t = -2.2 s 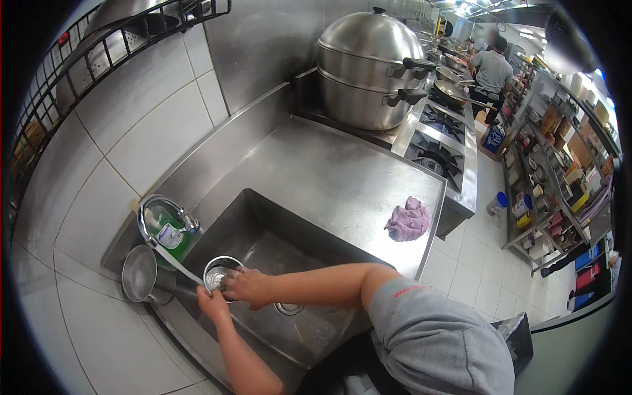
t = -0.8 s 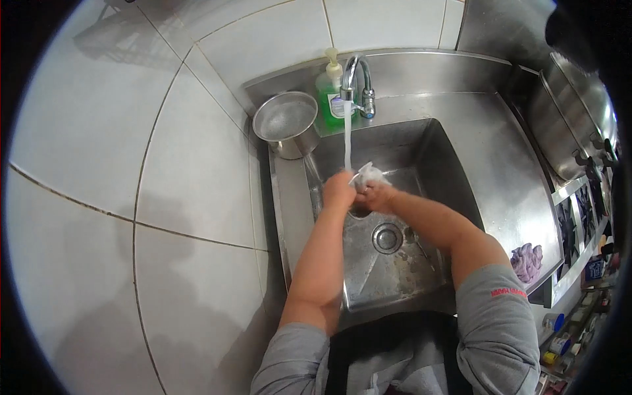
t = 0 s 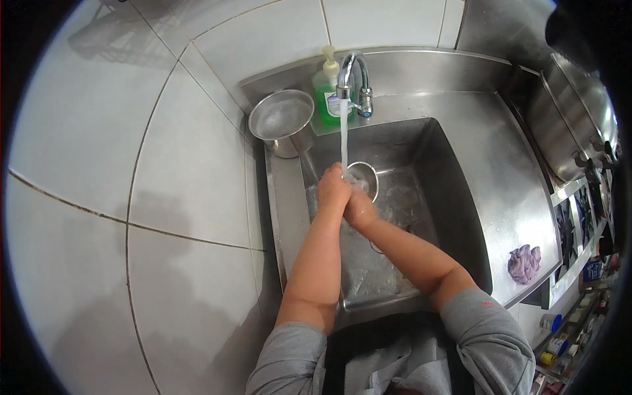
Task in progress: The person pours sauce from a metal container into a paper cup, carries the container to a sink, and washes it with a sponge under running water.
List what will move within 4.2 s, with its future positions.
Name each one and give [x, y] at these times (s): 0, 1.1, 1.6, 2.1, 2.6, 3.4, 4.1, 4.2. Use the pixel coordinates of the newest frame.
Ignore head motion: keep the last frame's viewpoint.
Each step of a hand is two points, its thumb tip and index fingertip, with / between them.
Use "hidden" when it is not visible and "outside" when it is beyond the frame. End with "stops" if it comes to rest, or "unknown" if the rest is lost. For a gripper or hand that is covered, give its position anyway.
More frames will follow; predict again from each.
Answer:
small stainless steel cup: [359, 183] [364, 183] [361, 194] [355, 211] [361, 211] [364, 169] [369, 190] [367, 188]
gray mesh scouring cloth: [357, 184] hidden [349, 209] hidden hidden [361, 179] hidden hidden
left hand: [341, 176]/[340, 168] [346, 177]/[341, 169] [353, 187]/[355, 182] [347, 191]/[347, 185] [349, 190]/[349, 184] [346, 177]/[337, 165] [358, 182]/[359, 177] [353, 181]/[353, 176]
right hand: [344, 200]/[341, 186] [351, 204]/[347, 200] [355, 209]/[346, 191] [364, 220]/[356, 213] [359, 214]/[349, 204] [364, 195]/[360, 192] [352, 210]/[351, 195] [349, 209]/[347, 196]

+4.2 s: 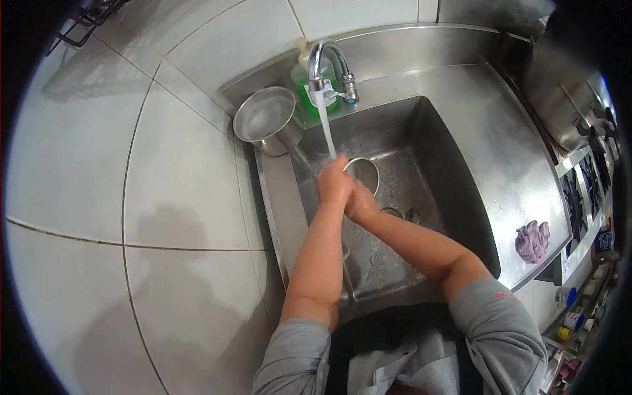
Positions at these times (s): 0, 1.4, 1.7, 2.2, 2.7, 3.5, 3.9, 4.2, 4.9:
small stainless steel cup: [360, 177] [369, 185] [373, 184] [383, 200] [375, 180] [374, 160] [370, 172] [368, 166] [366, 165]
gray mesh scouring cloth: hidden [382, 177] [385, 173] [375, 181] [381, 200] [379, 187] [386, 150] [388, 170] [385, 168]
left hand: [345, 171]/[344, 166] [354, 176]/[352, 172] [359, 178]/[356, 173] [365, 181]/[366, 176] [359, 176]/[359, 171] [366, 174]/[356, 165] [360, 171]/[360, 162] [356, 167]/[355, 161] [355, 165]/[354, 161]
right hand: [345, 200]/[342, 187] [387, 178]/[391, 158] [383, 189]/[389, 154] [379, 180]/[374, 166] [383, 186]/[385, 184] [377, 178]/[372, 178] [384, 160]/[388, 145] [381, 162]/[388, 158] [380, 164]/[386, 156]

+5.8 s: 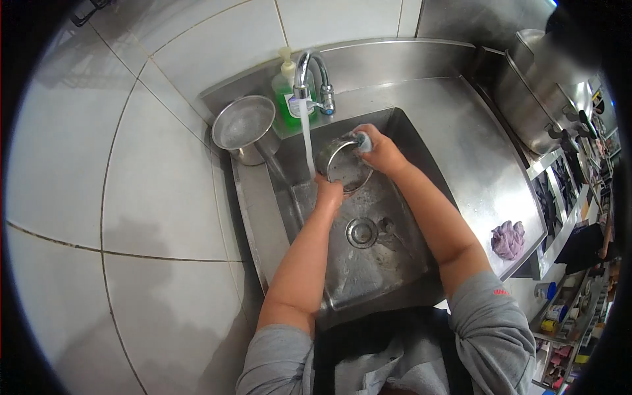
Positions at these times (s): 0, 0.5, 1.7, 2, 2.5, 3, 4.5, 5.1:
small stainless steel cup: [346, 163] [342, 162] [355, 196] [357, 173] [356, 177] [353, 184] [360, 166] [356, 179]
gray mesh scouring cloth: [362, 143] [358, 179] [348, 192] [379, 169] [377, 186] [372, 178] [385, 192] [360, 194]
left hand: [341, 179]/[324, 166] [337, 180]/[312, 165] [340, 195]/[321, 172] [350, 186]/[329, 162] [350, 188]/[325, 160] [344, 189]/[326, 163] [350, 185]/[337, 150] [340, 162]/[348, 164]
right hand: [359, 149]/[359, 131] [359, 170]/[362, 165] [356, 178]/[350, 171] [371, 166]/[375, 160] [366, 178]/[371, 172] [366, 177]/[369, 166] [381, 195]/[380, 181] [354, 203]/[345, 187]

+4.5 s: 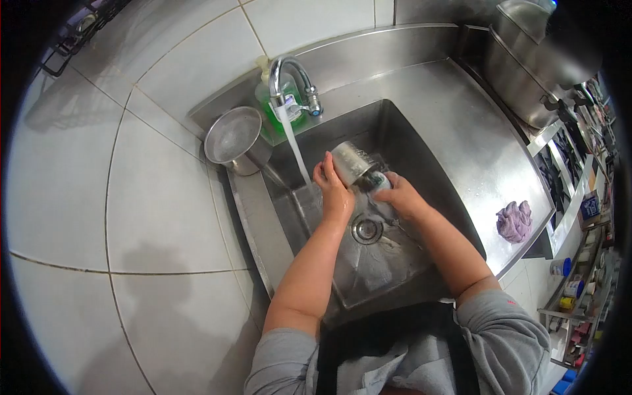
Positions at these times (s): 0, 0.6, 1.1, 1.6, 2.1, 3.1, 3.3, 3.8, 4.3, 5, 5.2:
small stainless steel cup: [352, 164] [350, 177] [342, 174] [353, 163] [337, 166] [344, 189] [336, 195] [324, 198] [340, 181] [334, 182] [336, 190]
gray mesh scouring cloth: [380, 187] [354, 192] [331, 197] [387, 158] [374, 173] [225, 143] [225, 143] [225, 143] [225, 143] hidden hidden
left hand: [345, 183]/[326, 150] [331, 162]/[341, 163] [320, 158]/[337, 160] [328, 170]/[336, 172] [322, 164]/[327, 160] [336, 171]/[331, 168] [340, 164]/[339, 157] [336, 163]/[342, 153] [334, 165]/[332, 163] [329, 170]/[327, 171] [332, 176]/[328, 175]
right hand: [375, 190]/[375, 176] [350, 201]/[340, 186] [337, 189]/[337, 174] [374, 145]/[366, 150] [364, 172]/[371, 167] [227, 149]/[223, 136] [223, 148]/[229, 138] [232, 149]/[227, 143] [226, 133]/[220, 131] [212, 110]/[207, 113] [211, 100]/[203, 103]

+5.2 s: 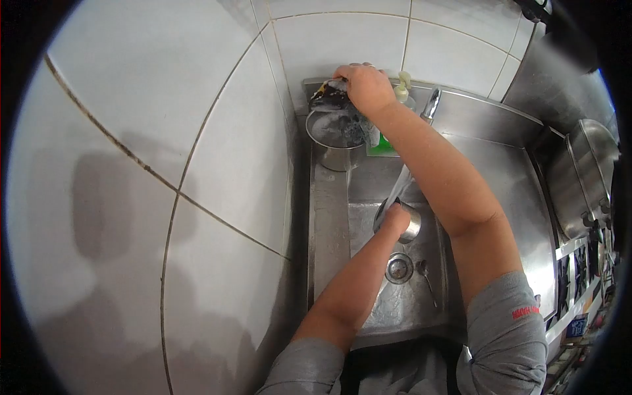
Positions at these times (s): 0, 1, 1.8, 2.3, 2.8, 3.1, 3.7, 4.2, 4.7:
small stainless steel cup: [402, 222] [405, 246] [417, 227] [416, 215] [415, 219] [412, 223] [403, 224] [417, 228] [404, 220]
black and yellow sponge: [331, 96] [433, 194] [425, 212] [422, 210] [459, 209] [414, 193] hidden hidden [417, 193]
left hand: [405, 208]/[399, 205] [418, 229]/[417, 230] [426, 210]/[421, 213] [427, 204]/[424, 205] [413, 198]/[409, 203] [416, 192]/[405, 202] [410, 191]/[400, 202] [421, 198]/[408, 207] [413, 187]/[401, 198]
right hand: [351, 82]/[340, 79] [457, 183]/[450, 167] [430, 215]/[437, 201] [416, 227]/[441, 196] [468, 207]/[457, 191] [418, 202]/[416, 193] [416, 207]/[415, 198] [418, 201]/[417, 195] [417, 203]/[418, 193]

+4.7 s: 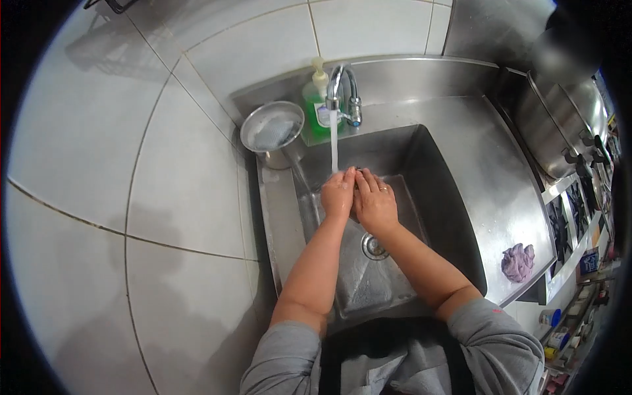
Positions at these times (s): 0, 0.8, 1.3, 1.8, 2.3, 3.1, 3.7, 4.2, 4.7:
small stainless steel cup: [354, 200] [358, 206] [382, 196] [357, 202] hidden hidden hidden hidden hidden
black and yellow sponge: [358, 171] [361, 173] [391, 174] [358, 174] [357, 206] hidden hidden [355, 196] hidden
left hand: [354, 167]/[347, 179] [356, 167]/[349, 182] [372, 175]/[364, 184] [351, 175]/[352, 182] [347, 201]/[350, 206] [348, 198]/[349, 206] [350, 196]/[354, 206] [348, 195]/[352, 202] [347, 195]/[351, 201]
right hand: [360, 182]/[362, 171] [363, 182]/[365, 168] [389, 167]/[381, 173] [361, 185]/[363, 172] [357, 217]/[357, 204] [354, 204]/[354, 202] [357, 202]/[358, 197] [355, 201]/[356, 196] [355, 199]/[355, 193]

